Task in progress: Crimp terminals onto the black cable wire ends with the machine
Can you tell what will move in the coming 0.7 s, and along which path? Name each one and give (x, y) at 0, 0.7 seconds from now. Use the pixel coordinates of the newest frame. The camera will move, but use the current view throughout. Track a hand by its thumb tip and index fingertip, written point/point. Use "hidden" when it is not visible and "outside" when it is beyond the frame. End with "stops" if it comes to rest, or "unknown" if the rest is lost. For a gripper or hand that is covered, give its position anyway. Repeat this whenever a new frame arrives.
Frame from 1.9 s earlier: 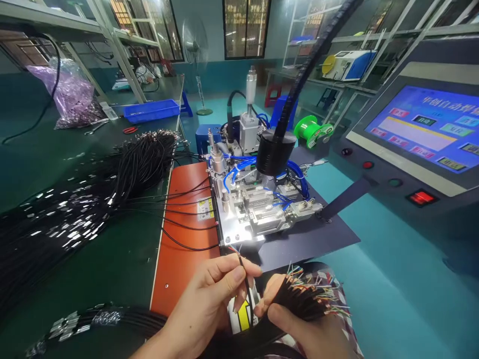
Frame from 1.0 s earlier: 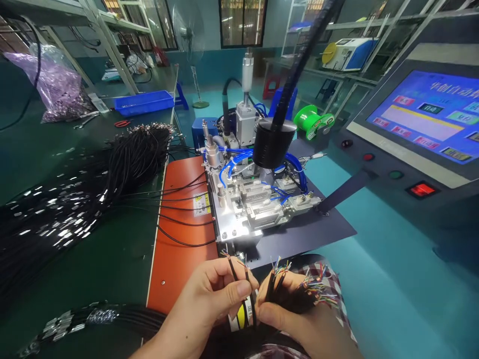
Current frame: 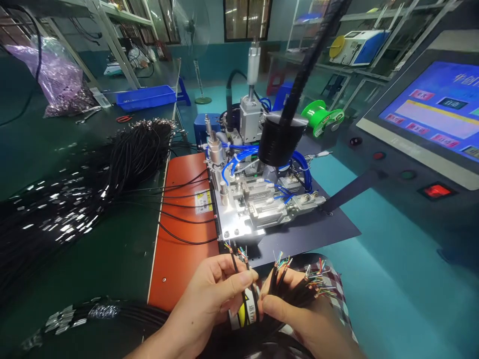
right hand: (259, 294)/(258, 292) (256, 303)/(263, 311)

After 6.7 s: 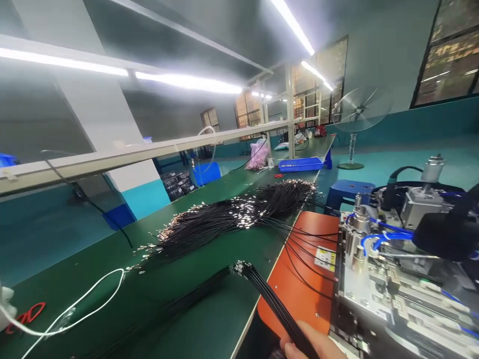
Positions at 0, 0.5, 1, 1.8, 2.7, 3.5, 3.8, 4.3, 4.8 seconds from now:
bundle of black cables: hidden (275, 295) (276, 268) (292, 285) (297, 264) stops
single black cable: hidden hidden hidden (317, 311) (370, 323) (366, 324) (365, 325) (354, 320) (364, 323)

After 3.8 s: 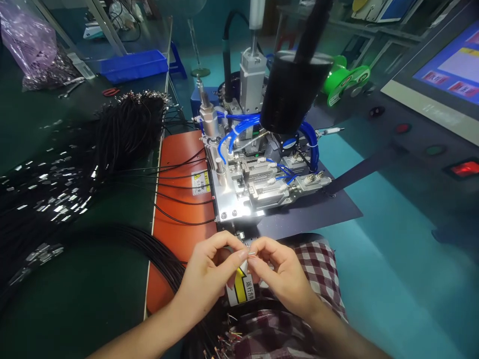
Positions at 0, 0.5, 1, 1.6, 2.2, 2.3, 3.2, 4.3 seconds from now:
left hand: (249, 251)/(246, 260) (238, 238)/(235, 248) (242, 244)/(239, 254) (242, 246)/(242, 250) (244, 251)/(245, 244) (243, 252)/(245, 243) (238, 246)/(240, 240) (240, 248)/(239, 254)
right hand: (246, 256)/(250, 261) (245, 252)/(248, 257) (245, 252)/(248, 257) (255, 243)/(256, 247) (251, 251)/(252, 259) (250, 253)/(251, 260) (238, 252)/(241, 261) (247, 252)/(247, 255)

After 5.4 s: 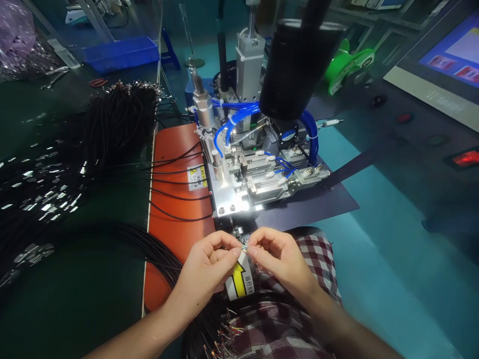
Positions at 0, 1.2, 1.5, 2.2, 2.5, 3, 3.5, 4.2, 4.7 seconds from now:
single black cable: (239, 249) (239, 248) (240, 249) (238, 250) (239, 250) (239, 251) (239, 249) (237, 231) (237, 231)
left hand: (243, 246)/(240, 254) (243, 247)/(240, 253) (243, 248)/(239, 255) (242, 247)/(240, 255) (243, 248)/(239, 255) (245, 247)/(239, 256) (242, 248)/(239, 253) (226, 240)/(239, 234) (224, 240)/(240, 232)
right hand: (247, 249)/(252, 255) (247, 250)/(249, 255) (247, 248)/(251, 255) (242, 255)/(244, 257) (246, 249)/(250, 256) (244, 250)/(247, 253) (244, 246)/(250, 255) (245, 226)/(250, 233) (244, 226)/(249, 233)

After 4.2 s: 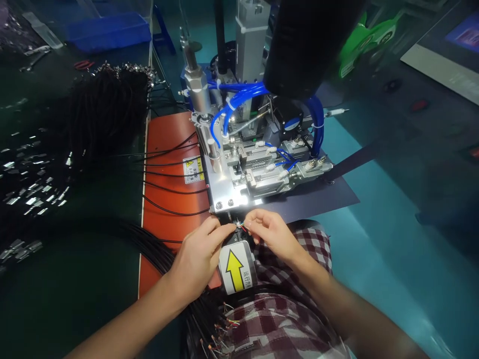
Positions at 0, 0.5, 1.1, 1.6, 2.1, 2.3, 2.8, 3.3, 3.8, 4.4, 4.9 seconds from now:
left hand: (223, 236)/(237, 230) (221, 236)/(238, 227) (222, 237)/(237, 226) (222, 238)/(236, 229) (221, 239)/(236, 229) (223, 237)/(235, 230) (222, 236)/(233, 232) (220, 236)/(234, 230) (217, 236)/(233, 227) (213, 240)/(230, 226) (216, 242)/(232, 228)

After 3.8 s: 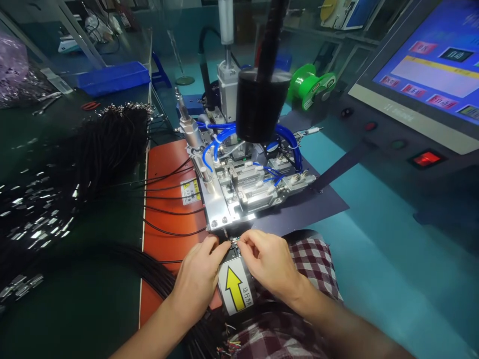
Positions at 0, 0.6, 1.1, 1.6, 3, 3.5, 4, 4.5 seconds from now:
single black cable: (231, 242) (231, 244) (232, 242) (231, 242) (171, 251) stops
single black cable: hidden hidden hidden hidden hidden (183, 343) (207, 281) (232, 269)
left hand: (217, 253)/(231, 244) (213, 259)/(228, 243) (216, 260)/(230, 245) (219, 256)/(232, 248) (177, 286)/(193, 249) (177, 332)/(179, 354) (196, 290)/(203, 286) (235, 273)/(245, 274)
right hand: (243, 241)/(244, 251) (241, 240)/(245, 246) (241, 234)/(244, 244) (237, 234)/(242, 245) (257, 240)/(258, 250) (270, 241)/(273, 253) (248, 272)/(244, 276) (246, 265)/(248, 271)

